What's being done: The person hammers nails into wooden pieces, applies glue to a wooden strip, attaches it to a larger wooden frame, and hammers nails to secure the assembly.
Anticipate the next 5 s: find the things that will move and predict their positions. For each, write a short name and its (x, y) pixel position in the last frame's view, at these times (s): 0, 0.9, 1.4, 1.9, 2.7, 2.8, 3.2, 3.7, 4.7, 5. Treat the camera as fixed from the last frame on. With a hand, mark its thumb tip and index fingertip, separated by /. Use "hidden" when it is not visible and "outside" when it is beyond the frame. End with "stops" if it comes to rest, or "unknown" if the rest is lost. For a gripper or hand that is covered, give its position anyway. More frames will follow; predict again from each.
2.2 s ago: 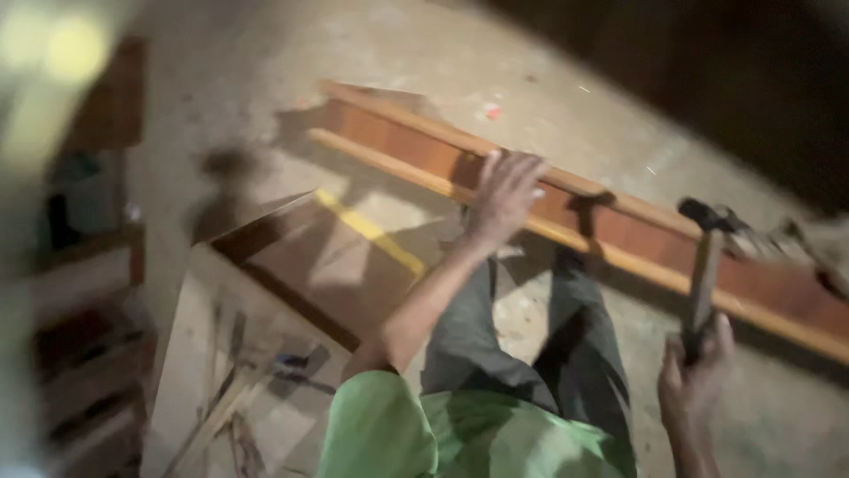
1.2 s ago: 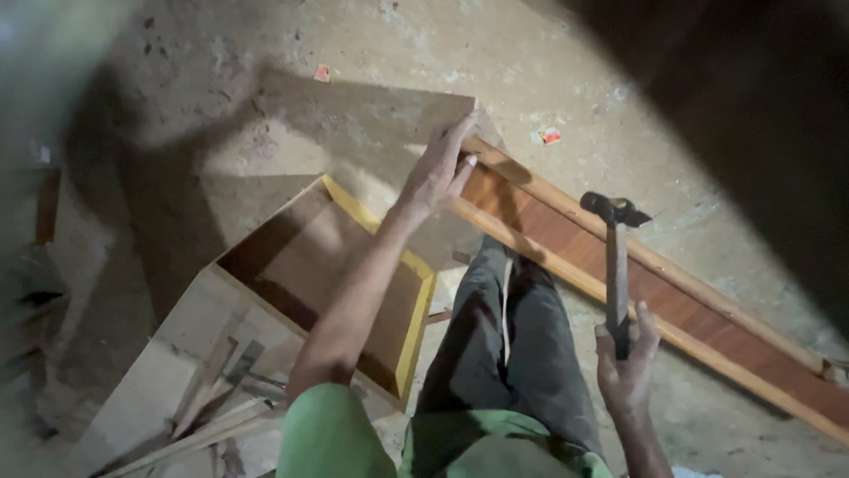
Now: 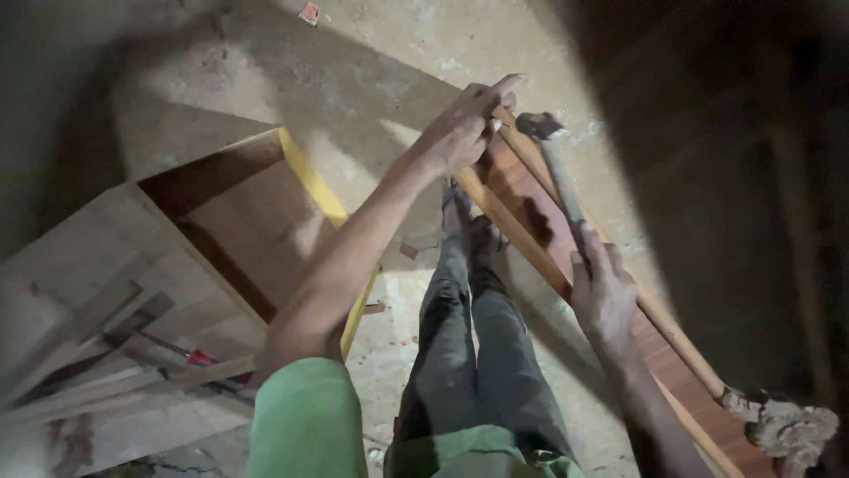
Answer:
hammer: (564, 186) (603, 186) (652, 216) (551, 182) (533, 291) (520, 301) (532, 371) (534, 380) (552, 378) (559, 380)
left hand: (496, 120)/(520, 73) (499, 121)/(522, 76) (500, 118)/(520, 69) (494, 117)/(516, 69) (469, 148)/(510, 126) (489, 175)/(530, 151) (560, 274)/(586, 255) (563, 282)/(589, 262) (577, 291)/(599, 267) (580, 294)/(599, 268)
right hand: (579, 259)/(590, 231) (598, 259)/(612, 233) (602, 254)/(616, 242) (570, 254)/(584, 226) (523, 356)/(550, 336) (508, 367)/(536, 348) (507, 412)/(527, 407) (508, 416)/(528, 410) (523, 414)/(544, 408) (527, 415)/(550, 408)

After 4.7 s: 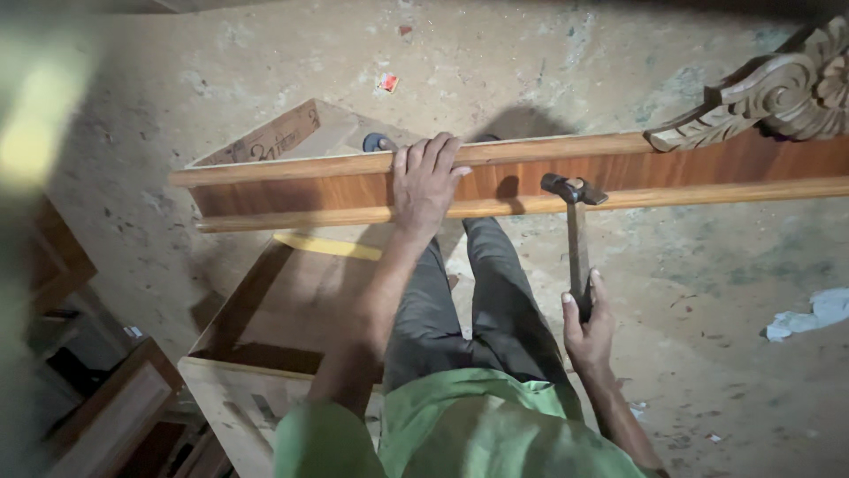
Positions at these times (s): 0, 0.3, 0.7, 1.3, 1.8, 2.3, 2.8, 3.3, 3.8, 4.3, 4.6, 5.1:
hammer: (577, 240) (585, 237) (583, 237) (578, 223) (550, 176) (553, 156) (569, 167) (625, 202) (663, 240) (590, 189) (565, 187) (520, 176)
left hand: (468, 171)/(455, 137) (472, 171)/(457, 137) (471, 169)/(458, 138) (471, 161)/(465, 136) (478, 142)/(473, 119) (474, 136)/(474, 114) (482, 124)/(478, 109) (486, 119)/(476, 100) (486, 126)/(480, 106) (479, 130)/(463, 95) (404, 138)/(388, 111) (409, 146)/(393, 121)
right hand: (567, 297)/(593, 274) (570, 295)/(598, 270) (568, 294)/(597, 268) (574, 278)/(584, 262) (567, 251)/(576, 222) (569, 237)/(580, 204) (580, 247)/(593, 221) (592, 246)/(594, 236) (609, 253)/(626, 246) (578, 254)/(607, 229) (563, 256)/(587, 226) (532, 242)/(546, 211)

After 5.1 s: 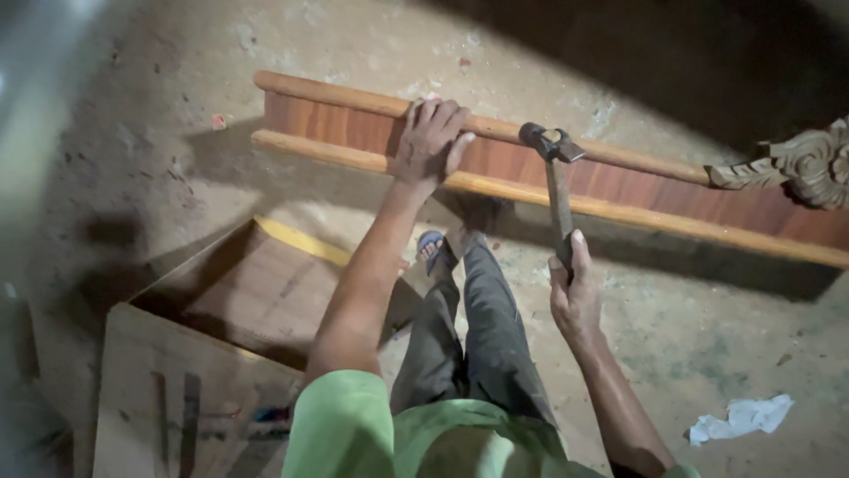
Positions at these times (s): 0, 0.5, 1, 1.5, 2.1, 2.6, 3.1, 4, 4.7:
hammer: (558, 197) (525, 181) (542, 165) (579, 182) (580, 198) (541, 181) (510, 151) (555, 142) (498, 113)
left hand: (471, 138)/(466, 111) (470, 141)/(467, 114) (475, 136)/(470, 116) (479, 134)/(474, 112) (478, 132)/(473, 108) (478, 133)/(477, 108) (389, 103)/(384, 74) (396, 92)/(391, 76) (400, 95)/(395, 77)
right hand: (553, 261)/(577, 233) (539, 247)/(551, 215) (548, 243)/(565, 215) (569, 248)/(585, 228) (571, 251)/(577, 241) (560, 243)/(572, 213) (534, 226)/(544, 189) (522, 205)/(524, 175) (524, 194)/(530, 153)

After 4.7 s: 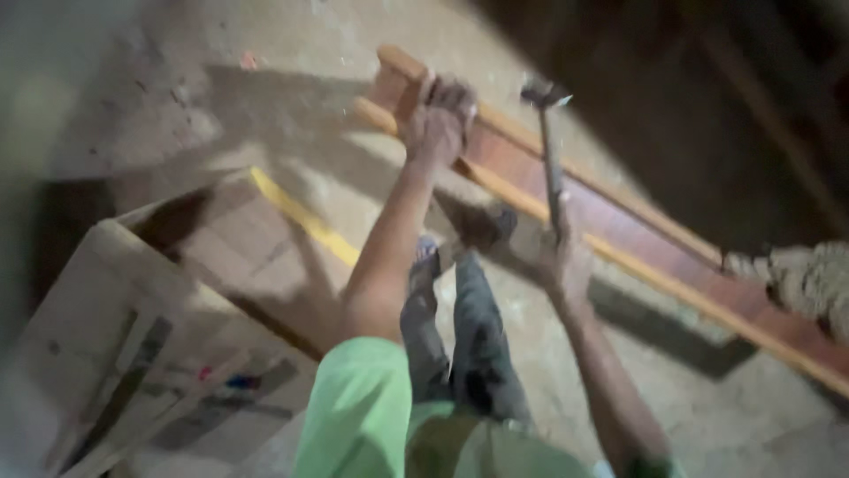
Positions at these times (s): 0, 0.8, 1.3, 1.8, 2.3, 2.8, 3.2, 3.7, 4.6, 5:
hammer: (550, 157) (531, 176) (532, 178) (507, 101) (480, 102) (585, 219) (571, 252) (560, 281) (660, 304) (649, 293)
left hand: (468, 109)/(471, 91) (466, 114)/(472, 92) (467, 118)/(474, 96) (467, 147)/(482, 117) (470, 163)/(465, 155) (461, 149)/(471, 118) (381, 113)/(385, 53) (352, 99)/(359, 56) (628, 216)/(603, 214) (612, 206)/(589, 207)
right hand: (549, 235)/(567, 201) (538, 241)/(550, 207) (540, 247)/(552, 211) (538, 156)/(535, 118) (495, 136)/(476, 97) (575, 275)/(600, 250) (554, 315)/(581, 292) (529, 334)/(549, 319) (586, 332)/(611, 326) (576, 320)/(607, 307)

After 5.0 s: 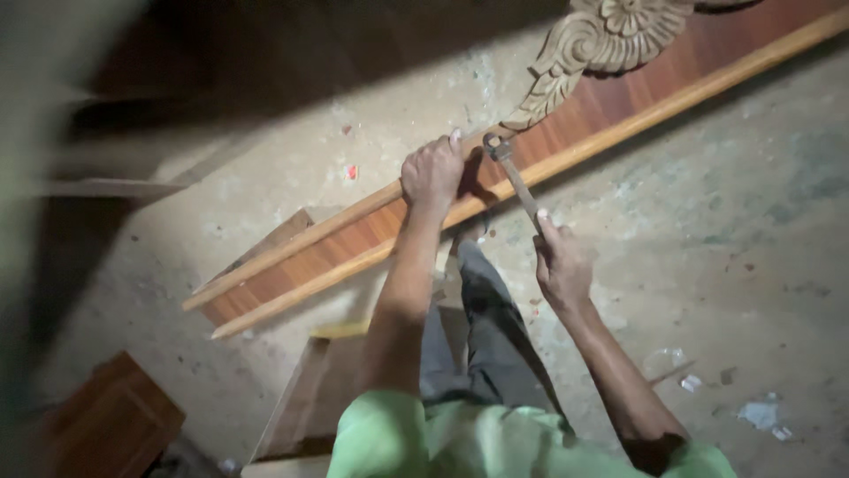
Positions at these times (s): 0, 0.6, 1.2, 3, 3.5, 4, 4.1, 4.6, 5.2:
hammer: (520, 189) (549, 186) (569, 202) hidden hidden hidden hidden hidden outside
left hand: (453, 134)/(449, 148) (452, 143)/(444, 151) (442, 153)/(428, 140) outside outside outside outside outside (797, 118)/(786, 106)
right hand: (537, 238)/(540, 207) (556, 246)/(565, 215) (584, 263)/(594, 231) outside unknown

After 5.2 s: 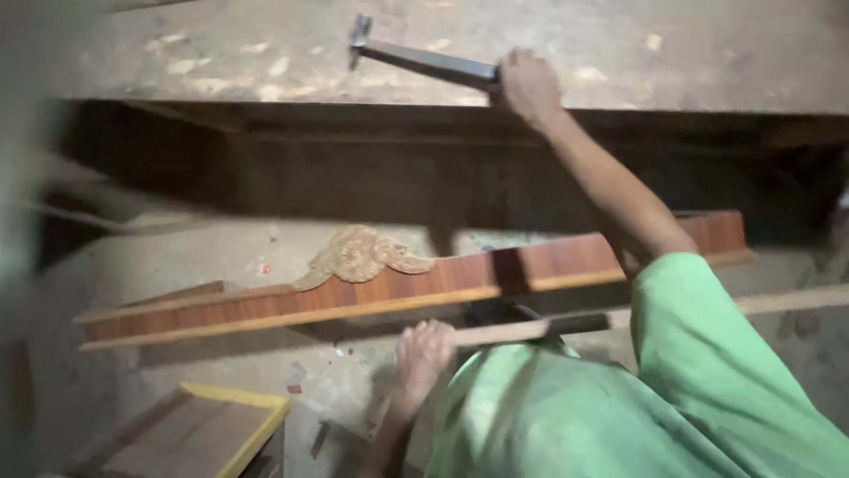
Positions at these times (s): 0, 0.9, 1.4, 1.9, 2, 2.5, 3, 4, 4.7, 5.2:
hammer: (431, 64) (757, 372) outside outside outside outside outside outside outside outside
thin wooden molding strip: (650, 316) (686, 230) (733, 81) (710, 62) (710, 79) stops
left hand: (450, 341)/(447, 332) (532, 330)/(519, 319) (588, 133)/(596, 116) (786, 68)/(788, 36) (828, 87)/(841, 53) (841, 7)/outside (781, 10)/(778, 3) (781, 12)/(775, 9) outside outside
right hand: (487, 88)/(499, 68) (697, 393)/(696, 380) outside outside outside outside outside outside outside outside

